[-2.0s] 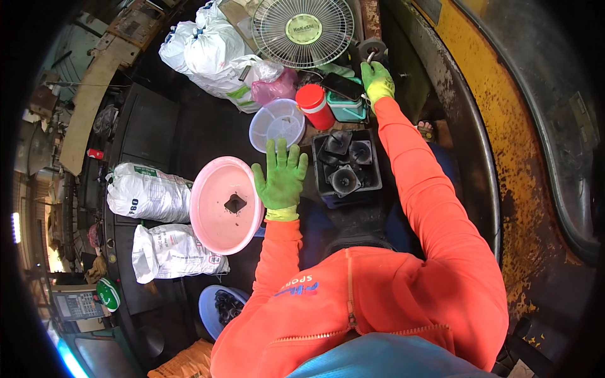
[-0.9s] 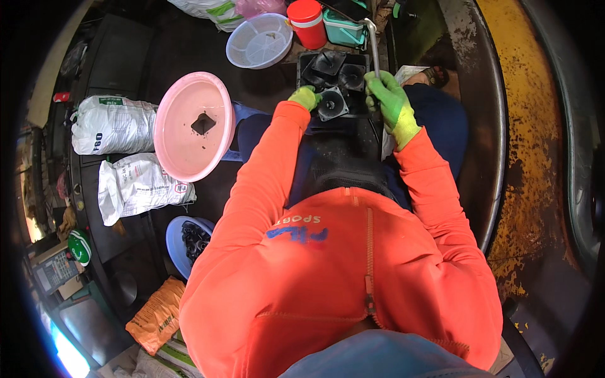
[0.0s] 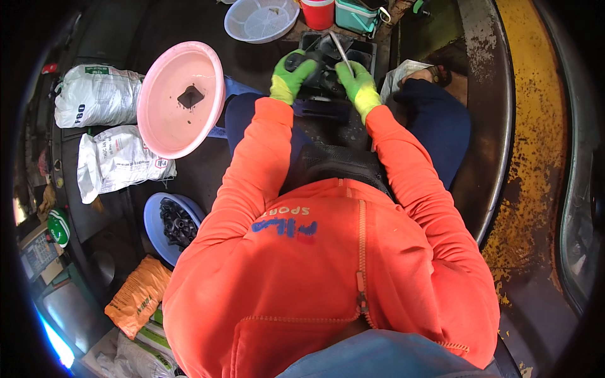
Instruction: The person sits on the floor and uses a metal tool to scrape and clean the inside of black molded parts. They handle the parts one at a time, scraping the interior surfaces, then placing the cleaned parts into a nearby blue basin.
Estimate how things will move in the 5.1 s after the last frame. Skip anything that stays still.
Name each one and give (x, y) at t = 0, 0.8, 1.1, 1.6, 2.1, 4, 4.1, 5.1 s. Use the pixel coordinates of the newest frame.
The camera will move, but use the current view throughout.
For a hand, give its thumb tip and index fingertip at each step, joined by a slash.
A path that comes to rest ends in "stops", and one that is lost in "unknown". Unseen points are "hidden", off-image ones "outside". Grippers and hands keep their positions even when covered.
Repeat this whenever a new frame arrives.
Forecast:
L-shaped metal scraping tool: (342, 55) (319, 89) (314, 82) (318, 88) (318, 86) (322, 91) (323, 88) (315, 79)
black molded square-flanged part: (302, 65) (310, 85) (310, 83) (312, 82) (310, 82) (259, 14) stops
black molded square-flanged part: (330, 46) (330, 46) (330, 46) (330, 46) (330, 46) (307, 83) stops
left hand: (313, 64)/(307, 55) (317, 90)/(297, 69) (320, 91)/(299, 70) (314, 84)/(292, 72) (316, 87)/(302, 71) (296, 86)/(287, 76) (298, 86)/(289, 73) (312, 93)/(304, 75)
right hand: (339, 65)/(340, 67) (331, 99)/(338, 101) (331, 98)/(335, 100) (330, 99)/(335, 101) (331, 96)/(336, 102) (333, 98)/(338, 104) (332, 100)/(338, 105) (329, 96)/(333, 98)

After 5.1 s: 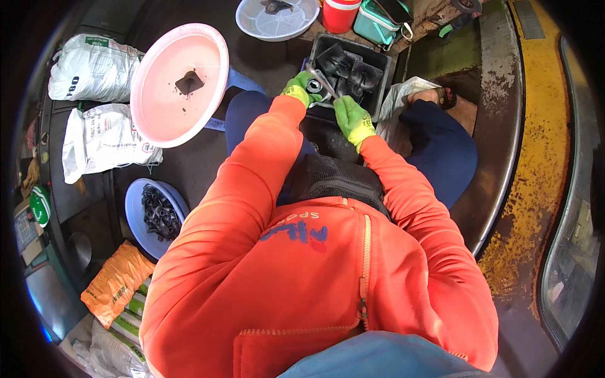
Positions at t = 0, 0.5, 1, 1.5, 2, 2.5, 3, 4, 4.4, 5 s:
L-shaped metal scraping tool: (325, 84) (327, 90) (329, 86) (329, 92) (331, 87) (336, 76) (416, 63) (372, 55) (346, 72) (328, 97)
black molded square-flanged part: (316, 86) (316, 85) (315, 86) (315, 86) (317, 84) (314, 85) (282, 19) stops
black molded square-flanged part: hidden hidden hidden hidden hidden hidden (325, 78) (338, 66) (317, 89) (314, 93)
left hand: (318, 97)/(311, 77) (316, 97)/(311, 75) (318, 101)/(313, 75) (315, 99)/(313, 74) (319, 101)/(314, 76) (317, 93)/(311, 72) (298, 39)/(282, 35) (336, 80)/(324, 57) (322, 100)/(316, 74) (323, 106)/(316, 80)
right hand: (338, 105)/(340, 107) (339, 108)/(342, 112) (340, 106)/(340, 110) (339, 105)/(341, 110) (341, 105)/(341, 109) (348, 97)/(348, 103) (416, 93)/(400, 104) (350, 69)/(350, 68) (348, 91)/(342, 98) (337, 116)/(340, 117)

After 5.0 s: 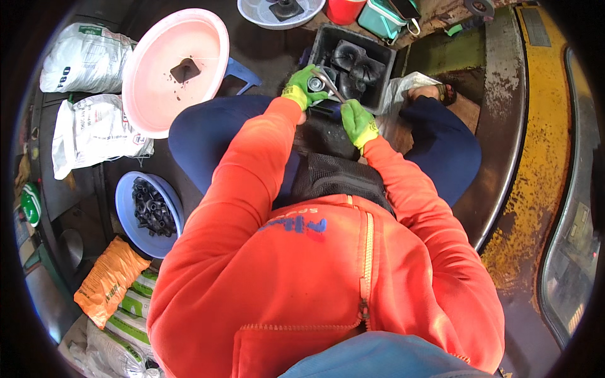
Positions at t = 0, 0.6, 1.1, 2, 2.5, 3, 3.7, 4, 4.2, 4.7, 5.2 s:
L-shaped metal scraping tool: (332, 88) (328, 97) (347, 75) (392, 70) (370, 59) (330, 90) (331, 75) (336, 77) (331, 79) stops
black molded square-flanged part: (318, 83) (319, 83) (320, 76) hidden hidden (285, 7) stops
black molded square-flanged part: hidden hidden hidden hidden (333, 67) (318, 79) stops
left hand: (325, 98)/(318, 71) (324, 96)/(316, 69) (325, 85)/(318, 66) (329, 70)/(327, 67) (343, 82)/(328, 55) (326, 86)/(321, 71) (328, 88)/(321, 72) (325, 82)/(321, 72) stops
right hand: (341, 108)/(343, 110) (337, 109)/(340, 113) (358, 97)/(356, 102) (390, 89)/(376, 97) (350, 75)/(350, 68) (341, 102)/(342, 105) stops

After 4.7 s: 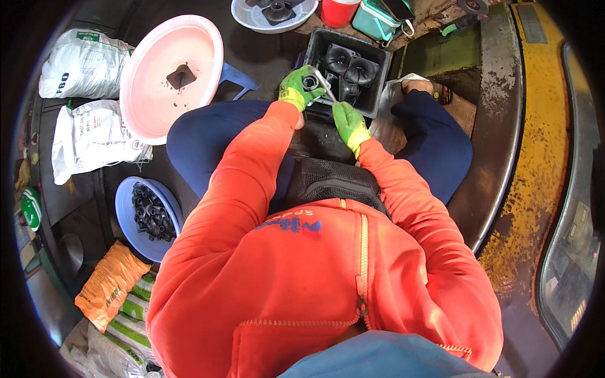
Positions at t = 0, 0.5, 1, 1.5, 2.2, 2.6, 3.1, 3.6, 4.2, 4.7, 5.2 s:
L-shaped metal scraping tool: (325, 86) (327, 86) (324, 87) (330, 84) (433, 74) (404, 72) (383, 61) (336, 76) (320, 95) (327, 81) (321, 81)
black molded square-flanged part: (311, 82) (310, 83) (311, 83) (311, 82) (290, 8) stops
black molded square-flanged part: (338, 59) (338, 59) (338, 59) (338, 59) (338, 59) (344, 64) (349, 80) (314, 79) stops
left hand: (321, 88)/(316, 78) (318, 88)/(314, 76) (322, 86)/(314, 76) (322, 91)/(317, 74) (317, 33)/(306, 22) (339, 58)/(343, 56) (346, 87)/(349, 67) (318, 85)/(313, 63) (320, 87)/(311, 69) stops
right hand: (334, 108)/(333, 112) (336, 105)/(335, 108) (332, 106)/(333, 109) (336, 107)/(337, 110) (424, 101)/(408, 107) (402, 97)/(389, 106) (362, 67)/(361, 70) (340, 98)/(338, 98) (334, 107)/(337, 109) (334, 102)/(334, 107) (333, 104)/(331, 107)

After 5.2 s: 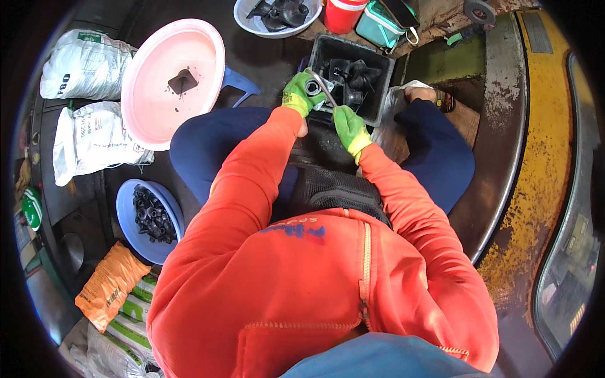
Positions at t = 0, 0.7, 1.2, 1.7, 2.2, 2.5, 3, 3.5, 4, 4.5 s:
L-shaped metal scraping tool: (324, 89) (325, 98) (329, 101) (330, 99) (329, 100) (377, 71) (420, 72) (400, 84) (351, 79) (329, 95)
black molded square-flanged part: (314, 88) (314, 87) (316, 88) (317, 88) (318, 89) (300, 50) (294, 15) stops
black molded square-flanged part: hidden hidden hidden hidden hidden hidden (360, 77) (360, 103) (324, 82) (319, 86)
left hand: (322, 94)/(313, 74) (321, 95)/(314, 73) (324, 98)/(316, 75) (322, 97)/(315, 74) (326, 101)/(318, 79) (317, 52)/(301, 40) (363, 75)/(357, 63) (360, 111)/(366, 95) (334, 92)/(326, 71) (328, 96)/(319, 73)
right hand: (336, 113)/(334, 115) (336, 111)/(338, 115) (339, 112)/(341, 119) (342, 112)/(345, 119) (342, 113)/(343, 120) (384, 100)/(376, 109) (416, 100)/(398, 107) (382, 91)/(376, 89) (354, 102)/(349, 103) (341, 113)/(343, 118)

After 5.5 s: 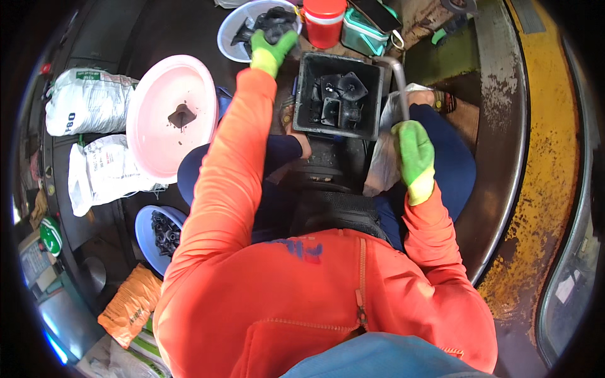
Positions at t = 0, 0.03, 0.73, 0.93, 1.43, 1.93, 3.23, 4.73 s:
L-shaped metal scraping tool: (402, 89) (413, 89) (372, 90) (321, 110) (320, 105) (323, 115) (439, 85) (354, 85)
black molded square-flanged part: hidden hidden (325, 98) (304, 102) (311, 104) (311, 104) (268, 37) (268, 37)
left hand: (299, 43)/(274, 36) (295, 31)/(268, 26) (314, 90)/(320, 93) (295, 98)/(301, 101) (318, 114)/(308, 90) (318, 115)/(309, 91) (325, 80)/(322, 80) (332, 107)/(325, 80)
right hand: (398, 125)/(390, 129) (410, 124)/(399, 130) (379, 119)/(369, 127) (337, 125)/(338, 130) (335, 129)/(337, 128) (336, 130)/(340, 133) (434, 117)/(415, 122) (348, 101)/(347, 107)

